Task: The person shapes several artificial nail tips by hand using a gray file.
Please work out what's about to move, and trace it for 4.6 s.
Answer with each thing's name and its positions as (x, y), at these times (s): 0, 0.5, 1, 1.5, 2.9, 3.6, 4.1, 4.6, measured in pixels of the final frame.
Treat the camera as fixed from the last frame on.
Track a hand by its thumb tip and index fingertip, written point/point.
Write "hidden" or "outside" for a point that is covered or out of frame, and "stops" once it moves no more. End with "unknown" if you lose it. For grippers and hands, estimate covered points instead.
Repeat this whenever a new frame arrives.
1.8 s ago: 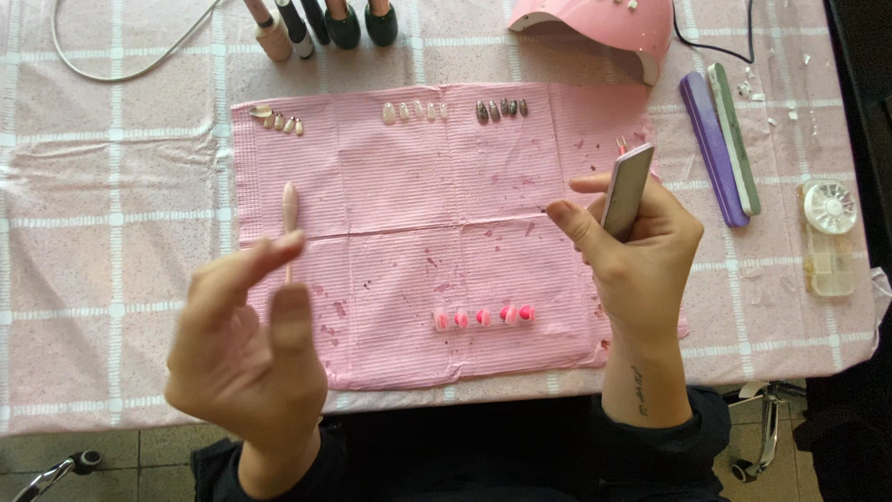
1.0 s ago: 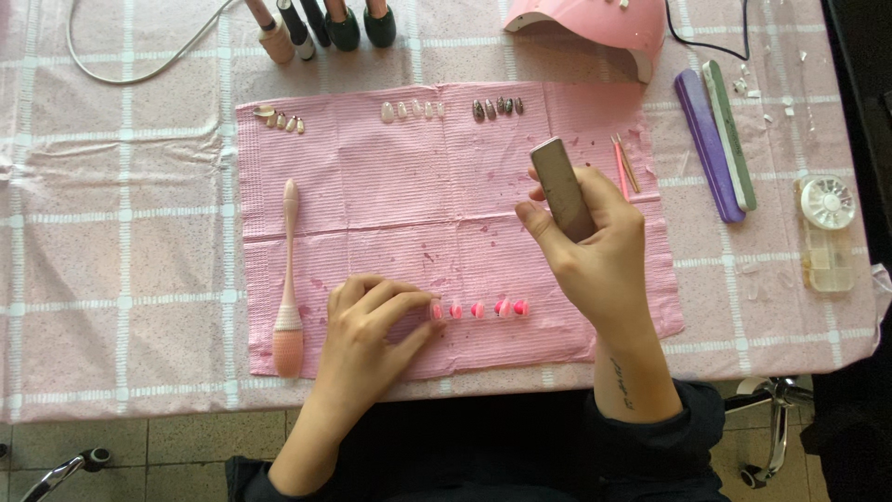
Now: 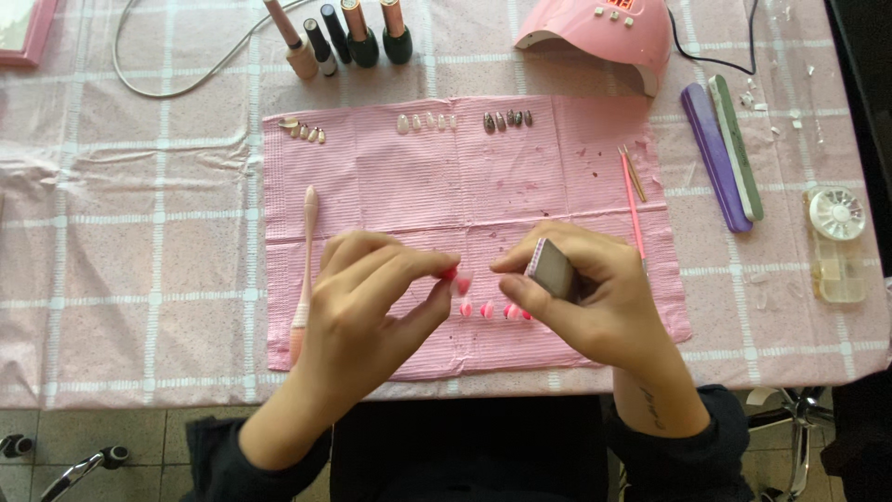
gray nail file: (560, 276) (533, 193) (516, 174) (499, 201) (492, 203) (495, 207) (502, 207) (506, 207)
nail tip on pink stand: (454, 278) (472, 206) (451, 188) (443, 201) (444, 202) (450, 210) hidden hidden
left hand: (458, 269)/(449, 269) (480, 237)/(482, 176) (460, 209)/(462, 177) (469, 213)/(460, 184) (458, 207)/(450, 184) (467, 220)/(459, 198) (461, 215)/(455, 192) (457, 215)/(453, 191)
right hand: (499, 280)/(500, 271) (474, 223)/(481, 210) (513, 179)/(488, 156) (486, 202)/(469, 180) (473, 211)/(458, 188) (474, 211)/(455, 187) (483, 208)/(466, 189) (483, 211)/(468, 189)

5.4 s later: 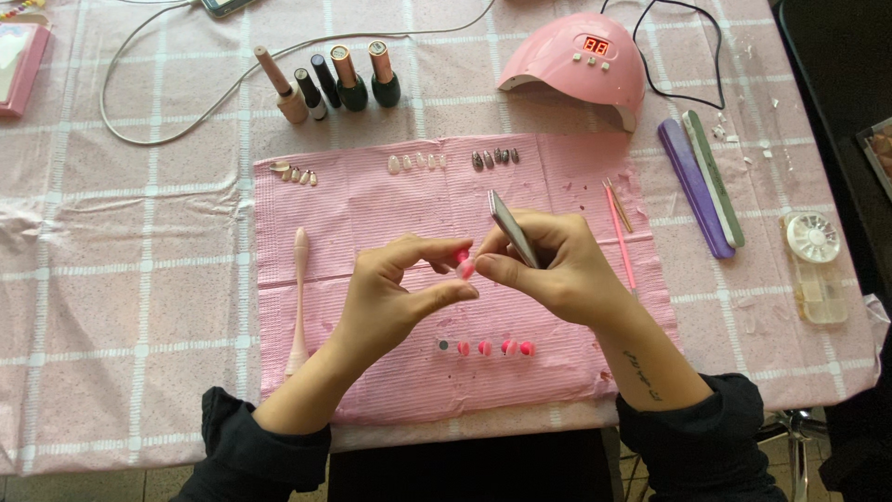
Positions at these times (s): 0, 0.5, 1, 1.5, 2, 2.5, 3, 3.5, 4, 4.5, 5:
gray nail file: (519, 237) (511, 224) (529, 220) (523, 221) (533, 215) (548, 212) (528, 223) (528, 223) (540, 213) (548, 209) (528, 226)
left hand: (477, 292)/(467, 240) (468, 266)/(458, 240) (448, 253)/(448, 224) (458, 270)/(453, 239) (460, 271)/(455, 243) (455, 270)/(450, 243) (464, 273)/(460, 243) (459, 275)/(460, 244) (457, 270)/(459, 244) (454, 264)/(458, 246) (454, 266)/(463, 257)
right hand: (470, 265)/(471, 260) (476, 250)/(478, 225) (496, 228)/(490, 228) (485, 232)/(481, 232) (494, 228)/(492, 231) (515, 222)/(513, 225) (489, 241)/(487, 243) (485, 240)/(481, 243) (502, 227)/(500, 232) (512, 219)/(510, 222) (488, 241)/(484, 244)

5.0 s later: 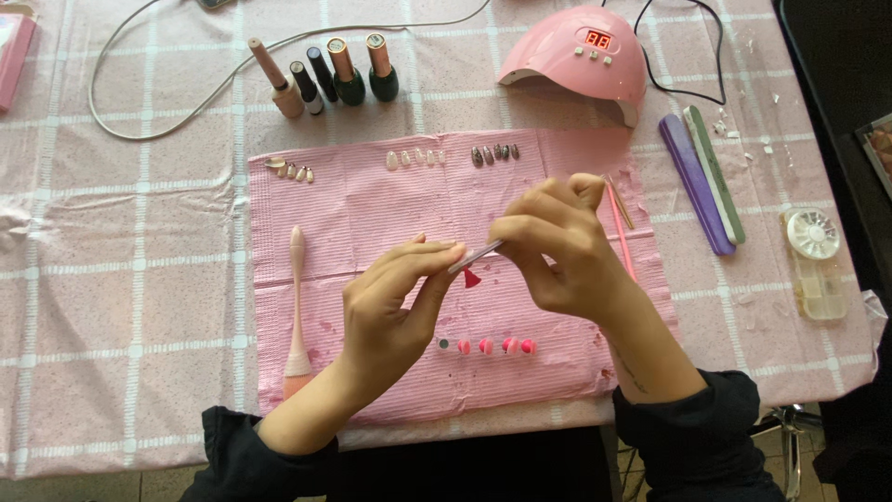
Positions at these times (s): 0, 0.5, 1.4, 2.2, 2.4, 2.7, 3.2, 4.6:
gray nail file: (530, 223) (534, 223) (549, 215) (543, 228) (567, 204) (545, 264) (537, 285) (527, 231)
nail tip on pink stand: (468, 275) (470, 280) (471, 281) (475, 289) (473, 288) (472, 279) (479, 291) (453, 271)
left hand: (455, 264)/(464, 255) (459, 269)/(463, 264) (458, 272)/(465, 265) (462, 280)/(470, 274) (460, 276)/(465, 274) (466, 284)/(471, 281) (479, 303)/(472, 300) (466, 292)/(436, 254)
right hand: (489, 239)/(485, 241) (501, 234)/(495, 235) (517, 227)/(515, 231) (512, 239)/(509, 245) (544, 212)/(533, 215) (493, 298)/(487, 258) (478, 292)/(474, 269) (496, 241)/(492, 233)

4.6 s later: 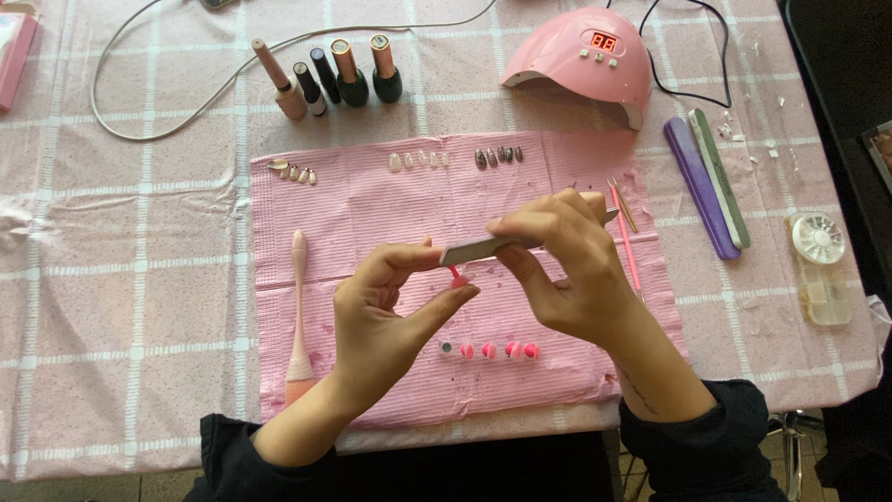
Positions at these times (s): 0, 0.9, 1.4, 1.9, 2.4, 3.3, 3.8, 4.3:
gray nail file: (531, 236) (549, 233) (550, 231) (548, 232) (559, 230) (538, 240) (536, 239) (550, 230)
nail tip on pink stand: (456, 275) (442, 270) (444, 270) (441, 269) (437, 264) (446, 272) stops
right hand: (499, 245)/(495, 238) (507, 240)/(506, 244) (512, 249)/(507, 250) (508, 244)/(504, 246) (514, 241)/(513, 244) (496, 250)/(494, 255) (496, 247)/(494, 252) (510, 240)/(507, 246)

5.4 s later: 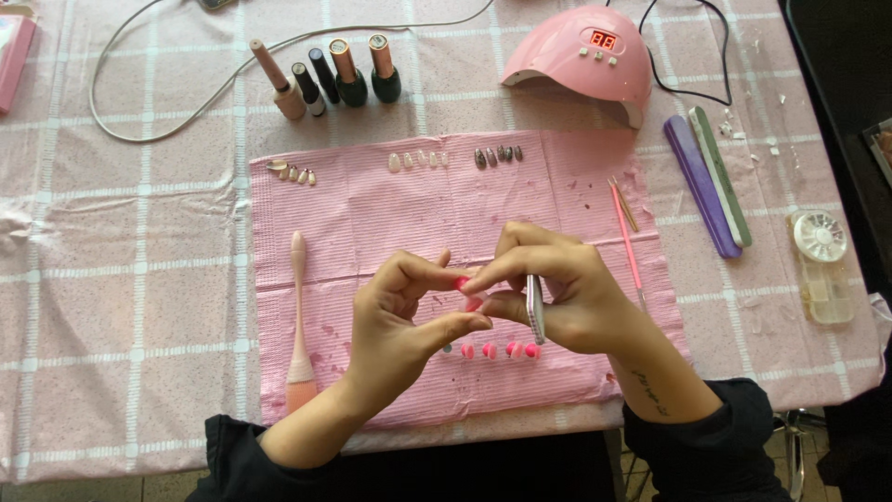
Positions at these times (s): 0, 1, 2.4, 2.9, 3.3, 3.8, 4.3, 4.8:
gray nail file: (534, 297) (538, 243) (567, 234) (582, 229) (572, 234) (580, 232) (537, 290) (539, 290)
nail tip on pink stand: (468, 294) (462, 281) (444, 267) (437, 265) (445, 269) (430, 256) (461, 282) (474, 288)
left hand: (484, 324)/(454, 286) (480, 304)/(451, 265) (471, 290)/(440, 255) (463, 288)/(433, 253) (466, 290)/(441, 256) (449, 278)/(422, 243) (482, 312)/(446, 267) (488, 313)/(485, 270)
right hand: (479, 315)/(470, 286) (493, 257)/(494, 253) (516, 245)/(521, 247) (529, 239)/(535, 234) (514, 247)/(519, 246) (530, 248)/(534, 250) (468, 297)/(470, 281) (479, 298)/(482, 289)

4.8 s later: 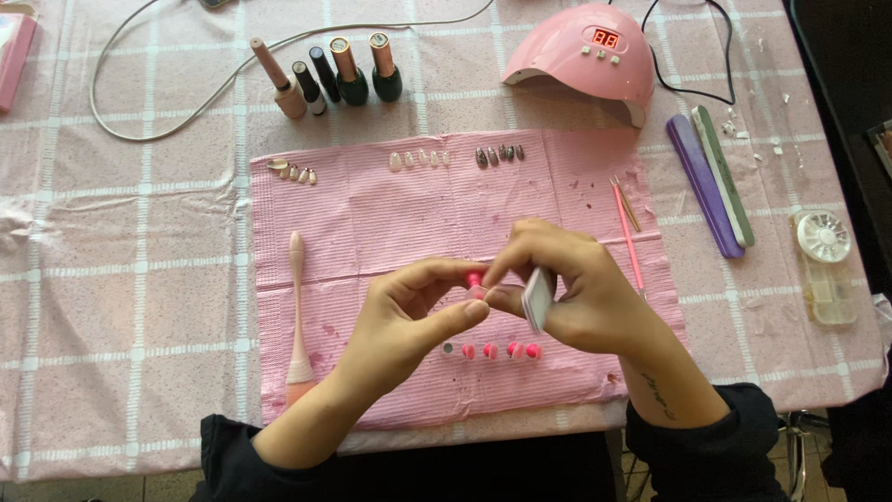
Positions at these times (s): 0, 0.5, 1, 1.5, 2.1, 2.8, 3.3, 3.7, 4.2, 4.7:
gray nail file: (541, 290) (564, 230) (553, 226) (554, 231) (574, 221) (578, 219) (583, 217) (587, 217) (585, 218) (576, 222)
nail tip on pink stand: (475, 287) (447, 259) (449, 258) (447, 273) (445, 271) (446, 268) (450, 271) stops
left hand: (489, 313)/(486, 270) (452, 274)/(454, 237) (443, 257)/(461, 244) (458, 281)/(464, 267) (458, 279)/(461, 264) (458, 280)/(461, 255) (463, 282)/(465, 261) stops
right hand: (481, 298)/(483, 288) (521, 249)/(535, 206) (492, 264)/(494, 239) (499, 274)/(493, 253) (523, 260)/(512, 239) (519, 259)/(513, 240) (522, 260)/(518, 238) (530, 262)/(523, 236) (522, 258)/(517, 242) (518, 264)/(508, 246)

